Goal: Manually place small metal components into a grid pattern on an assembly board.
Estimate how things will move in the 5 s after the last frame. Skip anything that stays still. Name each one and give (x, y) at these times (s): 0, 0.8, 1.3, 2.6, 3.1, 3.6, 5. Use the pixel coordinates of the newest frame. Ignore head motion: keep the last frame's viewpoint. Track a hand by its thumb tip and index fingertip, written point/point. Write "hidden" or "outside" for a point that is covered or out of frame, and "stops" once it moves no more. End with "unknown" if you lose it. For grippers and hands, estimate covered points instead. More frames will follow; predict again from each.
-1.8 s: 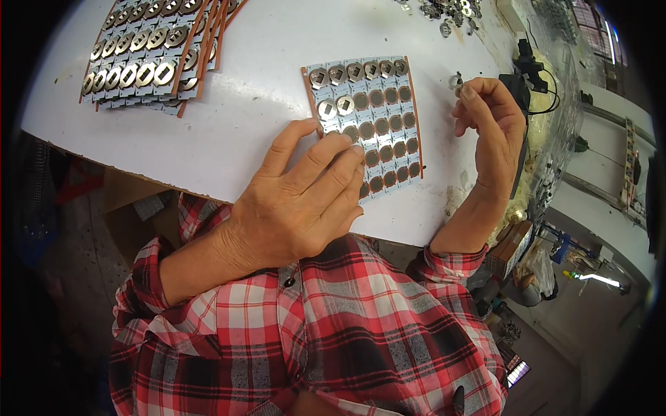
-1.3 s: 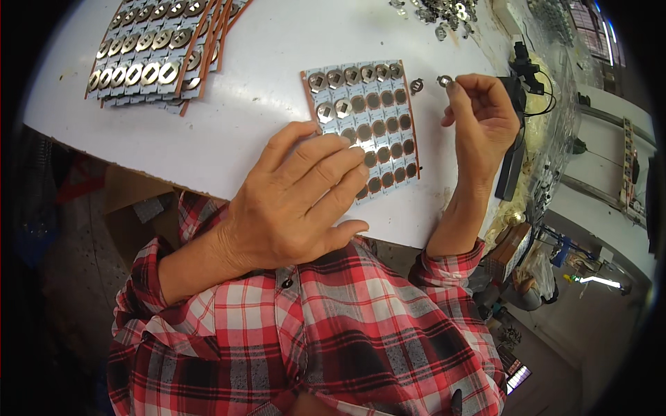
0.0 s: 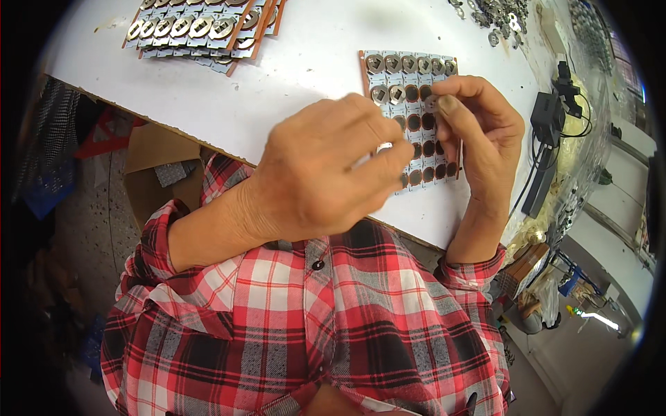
round metal battery clip: (432, 103) (408, 107) (402, 116) (411, 91) (396, 78) stops
round metal battery clip: (468, 88) (468, 88) (468, 88) (468, 88) (468, 88) (468, 88) (425, 91)
left hand: (377, 168)/(399, 140) (382, 191)/(390, 164) (375, 199)/(395, 158) stops
right hand: (442, 99)/(435, 86) (420, 104)/(422, 95) (418, 114)/(422, 102) (424, 98)/(425, 87) (475, 85)/(476, 71) (470, 104)/(476, 81) (434, 97)/(432, 83)

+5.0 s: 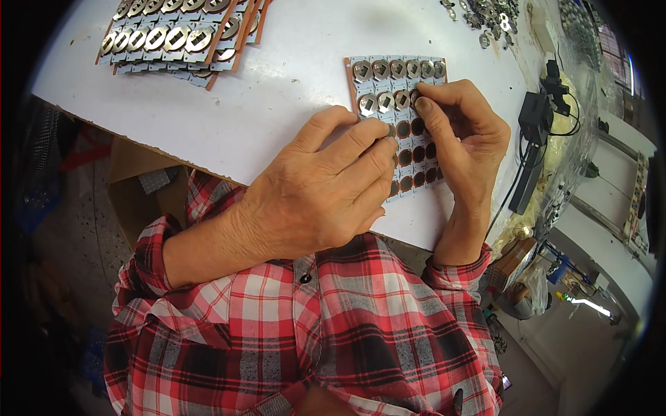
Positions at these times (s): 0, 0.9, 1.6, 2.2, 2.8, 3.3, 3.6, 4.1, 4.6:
round metal battery clip: (415, 99) (403, 84) stops
round metal battery clip: hidden (487, 72) (484, 80) (426, 116) (398, 112) (431, 90) (424, 87) (417, 139) (438, 120)
left hand: (363, 207)/(383, 166) (361, 199)/(374, 154) (364, 202)/(375, 154) (362, 202)/(376, 155) (362, 198)/(378, 155) (362, 199)/(376, 155) (361, 200)/(375, 157) (388, 185)/(393, 144) (381, 182)/(389, 154)
right hand: (423, 103)/(421, 88) (500, 86)/(499, 73) (499, 77)/(484, 73) (432, 117)/(428, 101) (420, 114)/(416, 105) (442, 85)/(431, 78) (447, 92)/(440, 77) (432, 138)/(437, 132) (441, 122)/(442, 96)

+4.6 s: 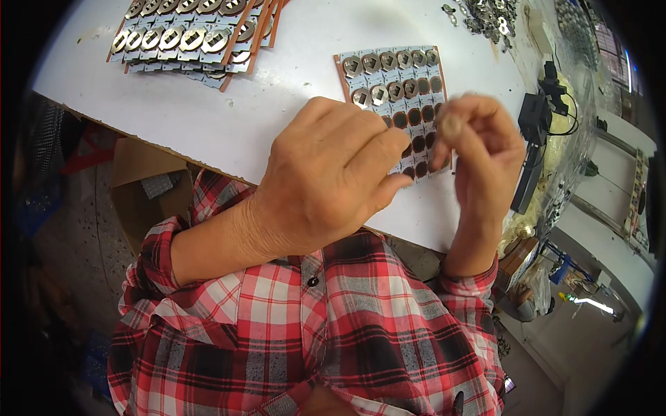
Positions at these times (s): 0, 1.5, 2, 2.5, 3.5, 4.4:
round metal battery clip: (442, 121) (420, 85) stops
round metal battery clip: hidden (467, 74) (462, 108) (462, 108) (463, 108) (464, 101)
left hand: (389, 182)/(397, 155) (374, 197)/(386, 146) (369, 192)/(386, 141) (370, 190)/(388, 140) (372, 194)/(387, 141) (373, 196)/(390, 143)
right hand: (445, 123)/(445, 98) (504, 62)/(499, 53) (488, 98)/(489, 92) (502, 82)/(495, 82) (478, 106)/(478, 94) (465, 100)/(459, 85)

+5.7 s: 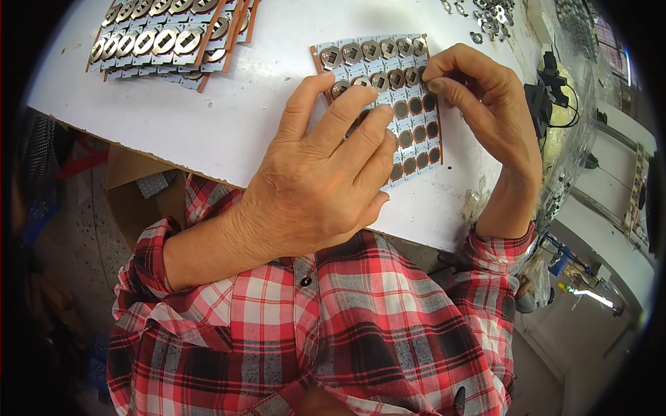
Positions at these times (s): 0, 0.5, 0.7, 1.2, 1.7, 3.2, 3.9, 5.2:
round metal battery clip: (476, 37) (476, 37) (476, 37) (476, 37) (465, 71) (350, 117) (356, 111) (356, 111)
left hand: (368, 196)/(383, 142) (370, 194)/(383, 142) (371, 192)/(381, 140) (368, 191)/(382, 136) (369, 198)/(384, 146) (354, 187)/(360, 161) (354, 184)/(366, 158) (358, 184)/(368, 160)
right hand: (433, 80)/(429, 75) (431, 82)/(438, 57) (432, 84)/(428, 56) (462, 62)/(463, 46) (466, 73)/(464, 57) (382, 114)/(375, 92) (488, 88)/(488, 82) (397, 104)/(401, 83)

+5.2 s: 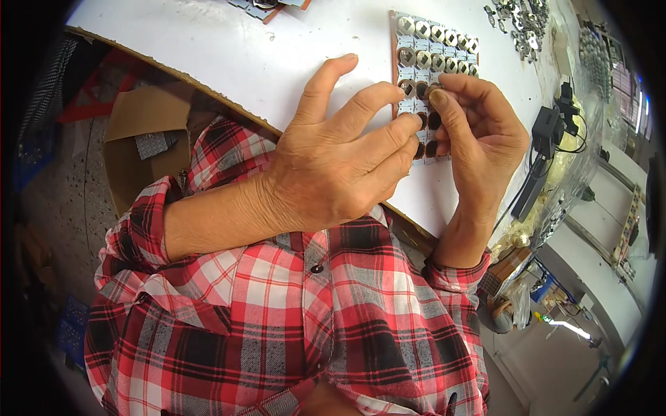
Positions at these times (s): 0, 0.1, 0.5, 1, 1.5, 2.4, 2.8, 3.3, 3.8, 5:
round metal battery clip: (432, 92) (430, 93) (445, 98) (428, 134) (424, 97) (414, 90) (421, 89) stops
left hand: (384, 165)/(402, 141) (384, 164)/(402, 140) (389, 166)/(409, 137) (393, 142)/(416, 124) (381, 172)/(401, 137) (377, 161)/(393, 133) (381, 164)/(400, 136) unknown
right hand: (437, 93)/(443, 76) (436, 95)/(441, 77) (450, 101)/(452, 76) (430, 141)/(436, 99) (430, 97)/(438, 80) (418, 95)/(417, 87) (483, 108)/(488, 91) (503, 119)/(502, 104) (501, 125)/(508, 117) (511, 113)/(504, 100)

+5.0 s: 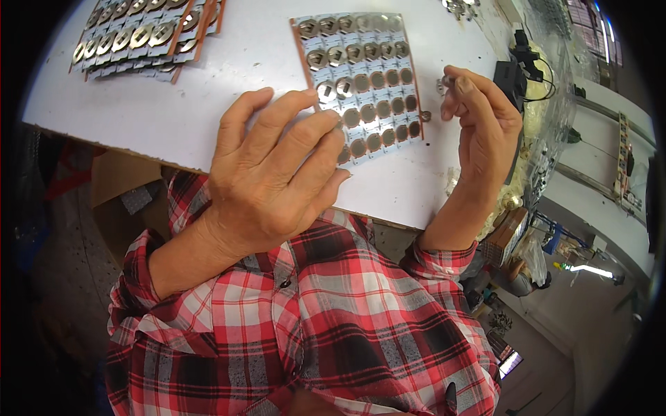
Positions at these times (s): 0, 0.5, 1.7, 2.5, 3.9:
round metal battery clip: (451, 82) (376, 87) (364, 86) stops
round metal battery clip: hidden hidden hidden (475, 82) (391, 85)
left hand: (330, 169)/(334, 137) (333, 170)/(342, 139) stops
right hand: (458, 81)/(448, 69) (377, 86)/(380, 66) (372, 90)/(369, 77) (488, 79)/(482, 75) (393, 90)/(394, 77)

